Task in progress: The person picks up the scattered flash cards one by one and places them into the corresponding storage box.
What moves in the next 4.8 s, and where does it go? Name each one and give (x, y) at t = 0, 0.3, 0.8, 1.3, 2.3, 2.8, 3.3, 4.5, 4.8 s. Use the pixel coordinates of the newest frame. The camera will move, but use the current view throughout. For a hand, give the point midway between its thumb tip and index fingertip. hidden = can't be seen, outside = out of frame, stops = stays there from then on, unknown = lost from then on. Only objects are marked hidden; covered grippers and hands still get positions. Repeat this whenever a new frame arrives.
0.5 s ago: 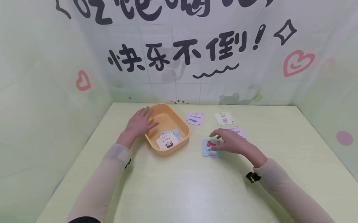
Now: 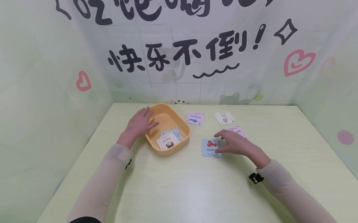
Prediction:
blue apple flash card: (212, 148) (212, 148) (212, 148) (211, 149) (210, 144) (208, 137) (204, 132) (182, 129) (178, 130)
right hand: (210, 145) (211, 146) (211, 150) (211, 149) (210, 144) (208, 137) (203, 132) (182, 129) (178, 131)

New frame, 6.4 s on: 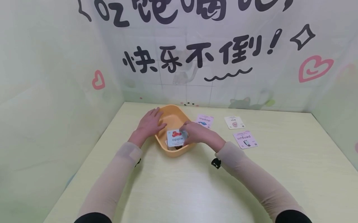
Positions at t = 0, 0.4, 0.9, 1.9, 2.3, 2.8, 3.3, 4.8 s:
right hand: (176, 138) (176, 138) (179, 136) (188, 135) (195, 135) (209, 136) (226, 136) (241, 138)

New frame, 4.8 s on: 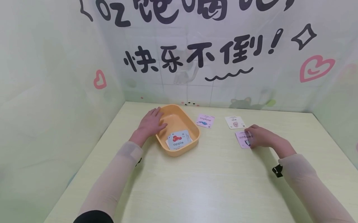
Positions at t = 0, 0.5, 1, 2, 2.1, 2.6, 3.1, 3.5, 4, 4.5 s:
pink penguin flash card: (246, 139) (248, 138) (247, 141) (235, 131) (233, 130) (221, 127) (209, 125) (199, 125) (188, 128) (181, 132)
right hand: (242, 138) (244, 137) (246, 135) (239, 127) (237, 126) (226, 122) (214, 120) (203, 120) (191, 121) (183, 125)

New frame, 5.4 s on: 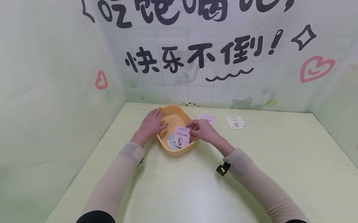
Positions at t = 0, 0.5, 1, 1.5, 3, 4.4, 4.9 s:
right hand: (183, 131) (185, 130) (190, 127) (197, 126) (229, 125) (234, 121) (232, 125)

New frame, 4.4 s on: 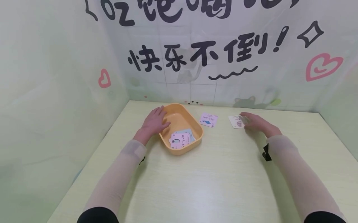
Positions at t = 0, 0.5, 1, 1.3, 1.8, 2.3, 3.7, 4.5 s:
white ear flash card: (238, 121) (238, 124) (238, 127) (238, 128) (238, 127) (238, 126) (224, 120) (196, 120)
right hand: (237, 120) (235, 125) (235, 127) (236, 127) (236, 128) (236, 123) (225, 117) (197, 116)

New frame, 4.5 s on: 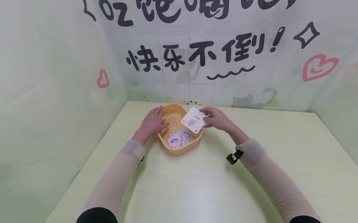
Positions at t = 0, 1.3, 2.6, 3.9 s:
white ear flash card: (194, 120) (179, 140) stops
pink dolphin flash card: (207, 122) hidden (206, 119) (210, 115)
right hand: (196, 115) (188, 122) (203, 117) (213, 112)

